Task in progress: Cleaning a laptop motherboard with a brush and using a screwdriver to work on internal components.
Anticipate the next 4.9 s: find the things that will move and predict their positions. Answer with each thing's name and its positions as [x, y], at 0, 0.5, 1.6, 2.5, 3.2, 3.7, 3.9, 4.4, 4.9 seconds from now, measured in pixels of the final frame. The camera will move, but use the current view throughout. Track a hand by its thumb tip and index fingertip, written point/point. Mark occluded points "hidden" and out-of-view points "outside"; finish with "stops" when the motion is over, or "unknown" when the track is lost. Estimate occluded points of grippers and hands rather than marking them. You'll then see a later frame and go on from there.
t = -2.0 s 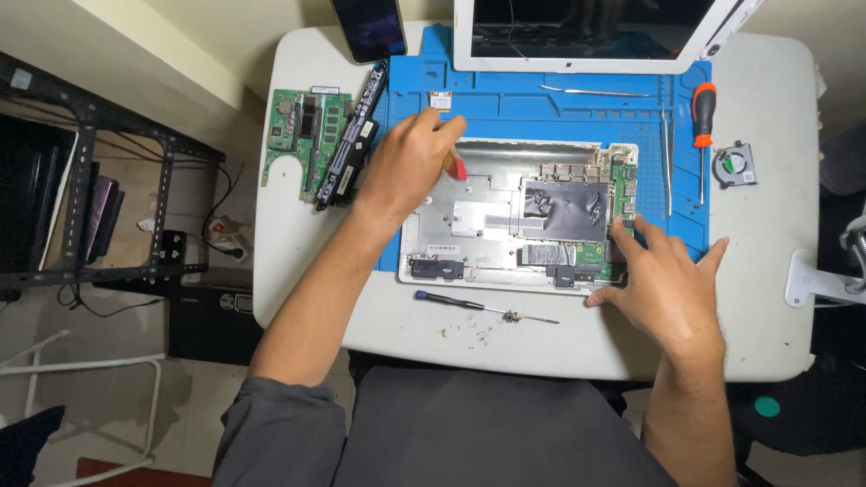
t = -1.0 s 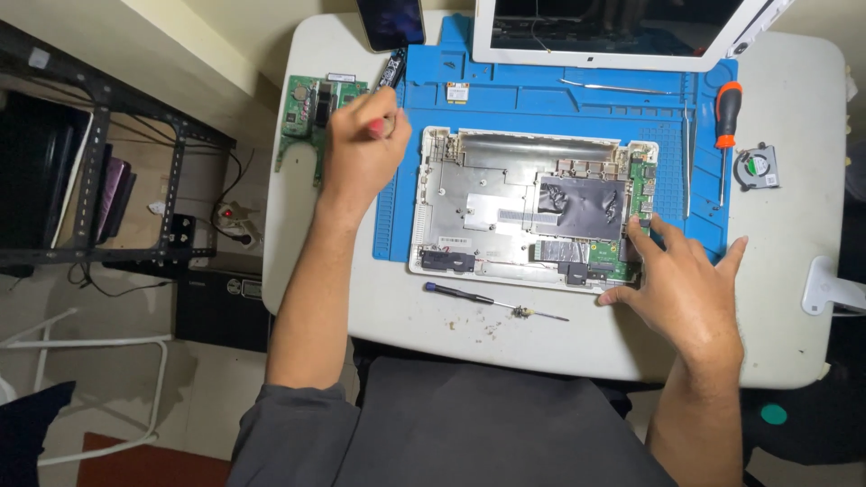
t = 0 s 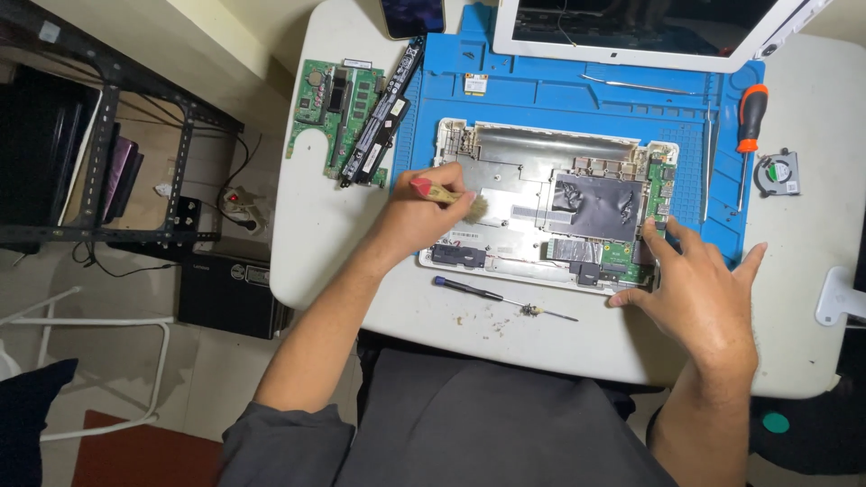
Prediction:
wooden paintbrush with red tip: [445, 196] [409, 212] [399, 215] [428, 211] [467, 190] [454, 195] [447, 204] [405, 192] [427, 158]
left hand: [469, 197]/[452, 209] [394, 197]/[405, 205] [399, 203]/[397, 220] [429, 196]/[426, 209] [485, 182]/[482, 196] [475, 189]/[463, 202] [457, 207]/[443, 216] [392, 183]/[396, 187] [444, 161]/[428, 173]

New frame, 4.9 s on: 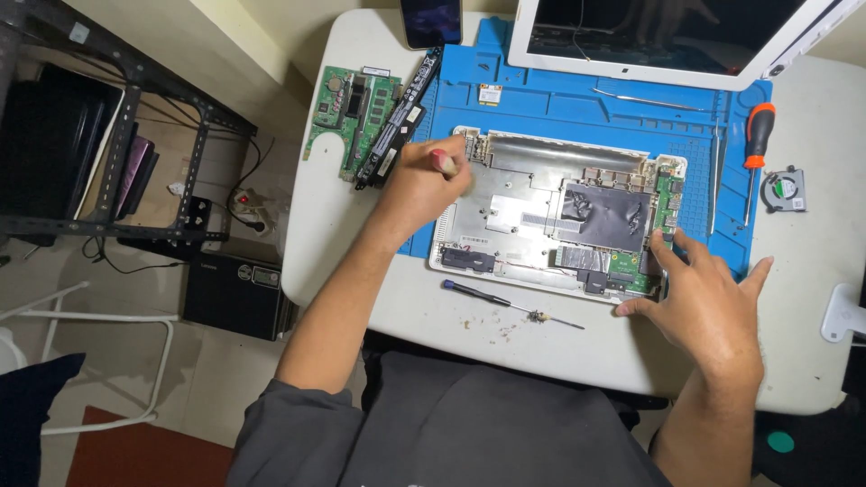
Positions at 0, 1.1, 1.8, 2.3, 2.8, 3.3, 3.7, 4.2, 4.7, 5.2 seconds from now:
wooden paintbrush with red tip: [444, 164] [458, 118] [622, 135] [579, 120] [505, 109] [580, 157] [596, 165] [541, 171] [477, 153] [443, 153]
left hand: [460, 168]/[444, 178] [482, 115]/[464, 129] [641, 152]/[635, 147] [580, 147]/[576, 146] [503, 122]/[488, 120] [586, 167]/[581, 179] [601, 198]/[591, 198] [541, 206]/[535, 205] [489, 154]/[482, 164] [465, 145]/[456, 146]
right hand: [614, 306]/[655, 233] [617, 305]/[657, 232] [627, 314]/[662, 240] [629, 314]/[665, 239] [623, 305]/[664, 232] [626, 315]/[661, 241] [629, 314]/[665, 240] [630, 315]/[666, 240] [628, 314]/[665, 235] [548, 307]/[576, 213]

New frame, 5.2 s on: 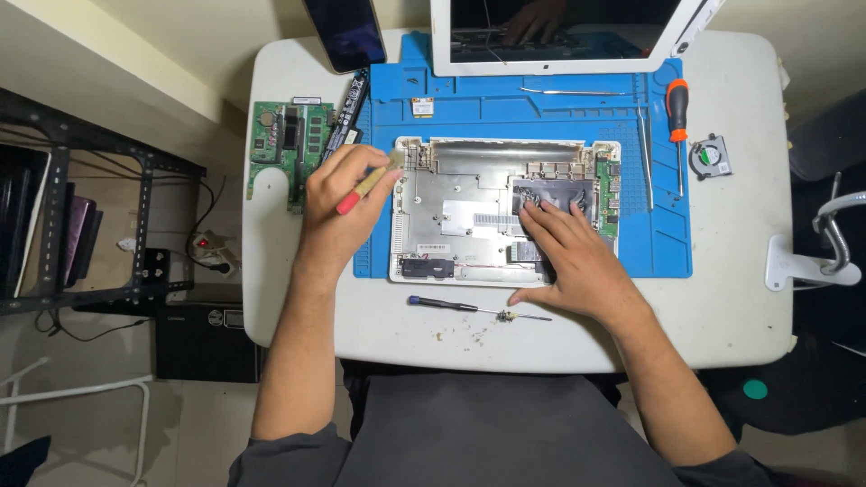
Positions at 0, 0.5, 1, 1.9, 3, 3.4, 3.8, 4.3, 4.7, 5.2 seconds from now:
black precision screwdriver with blue cap: [478, 310] [478, 310] [478, 310] [481, 310] [484, 275] [484, 276] [491, 280] [488, 273] [479, 276] [477, 279]
left hand: [394, 167]/[385, 170] [382, 193]/[385, 180] [382, 228]/[372, 200] [475, 309]/[479, 306] [476, 267]/[483, 264] [476, 268]/[483, 265] [479, 267]/[489, 268] [483, 268]/[489, 264] [479, 271]/[478, 264] [478, 273]/[479, 269]
right hand: [507, 307]/[518, 213] [509, 302]/[518, 221] [510, 305]/[521, 218] [608, 267]/[598, 259] [537, 269]/[530, 263] [529, 272]/[524, 268] [529, 285]/[525, 281] [578, 263]/[580, 263] [596, 273]/[623, 263] [585, 276]/[609, 266]

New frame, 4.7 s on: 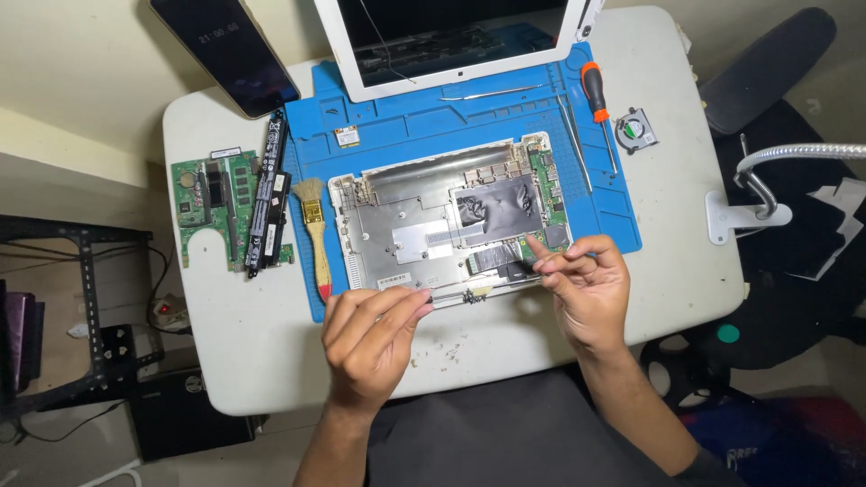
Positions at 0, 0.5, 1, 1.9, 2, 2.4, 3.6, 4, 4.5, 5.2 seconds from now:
black precision screwdriver with blue cap: [438, 296] [437, 300] [445, 306] [570, 76] [568, 71] [578, 83] [604, 125] [614, 130] [618, 129] [626, 137]
left hand: [429, 300]/[425, 295] [428, 302]/[427, 299] [427, 327]/[408, 318] [600, 85]/[565, 93] [598, 77]/[569, 85] [607, 92]/[580, 98] [594, 142]/[652, 102] [639, 132]/[634, 123] [646, 131]/[642, 121] [641, 135]/[671, 114]
right hand: [548, 272]/[571, 257] [539, 277]/[560, 261] [535, 259]/[556, 231] [543, 147]/[578, 123] [542, 141]/[574, 119] [550, 153]/[587, 130] [584, 146]/[604, 118] [588, 138]/[617, 115] [599, 132]/[636, 115] [600, 132]/[653, 120]

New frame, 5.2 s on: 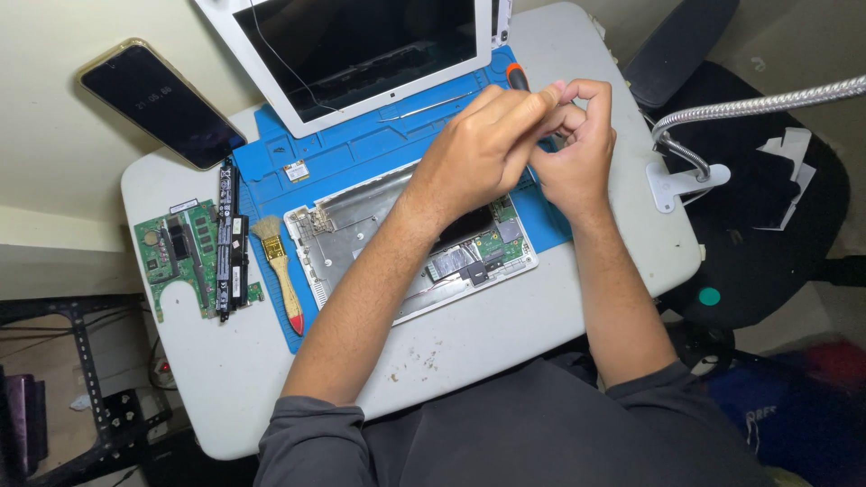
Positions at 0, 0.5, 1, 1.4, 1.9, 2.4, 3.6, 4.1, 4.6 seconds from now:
black precision screwdriver with blue cap: [540, 124] [532, 116] [481, 119] [442, 130] [440, 136] [428, 129] [446, 128] [451, 126] [468, 101]
left hand: [544, 120]/[565, 97] [532, 116]/[546, 95] [489, 102]/[466, 70] [419, 95]/[378, 78] [432, 109]/[396, 90] [379, 100]/[340, 86] [406, 120]/[359, 102] [421, 116]/[383, 92] [486, 87]/[470, 50]
right hand: [521, 123]/[563, 104] [522, 130]/[551, 115] [539, 128]/[532, 116] [481, 155]/[481, 143] [477, 151]/[475, 156] [516, 134]/[511, 137] [521, 134]/[515, 134] [523, 130]/[509, 126] [478, 142]/[476, 139]

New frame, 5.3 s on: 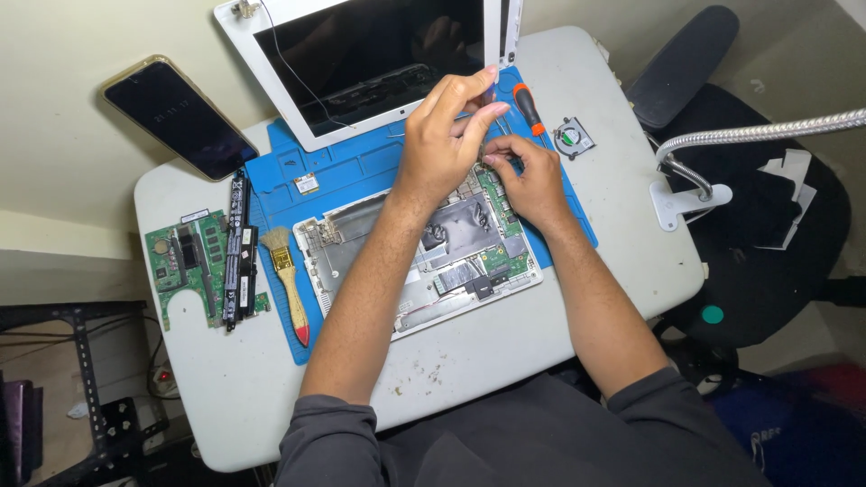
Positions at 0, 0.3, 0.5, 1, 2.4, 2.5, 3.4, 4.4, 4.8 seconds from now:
black precision screwdriver with blue cap: [484, 111] [505, 113] [507, 120] [497, 114] [502, 118] [506, 118] [496, 115] [504, 121] [513, 128]
left hand: [502, 108]/[496, 76] [494, 117]/[515, 87] [496, 122]/[516, 101] [500, 113]/[514, 95] [502, 111]/[520, 92] [523, 113]/[511, 110] [507, 111]/[513, 85] [518, 118]/[522, 88] [535, 128]/[532, 103]
right hand: [486, 156]/[484, 151] [503, 149]/[501, 118] [497, 143]/[488, 132] [494, 131]/[498, 94] [500, 127]/[502, 122] [504, 130]/[513, 136] [499, 127]/[496, 123] [502, 129]/[495, 133] [511, 138]/[501, 143]

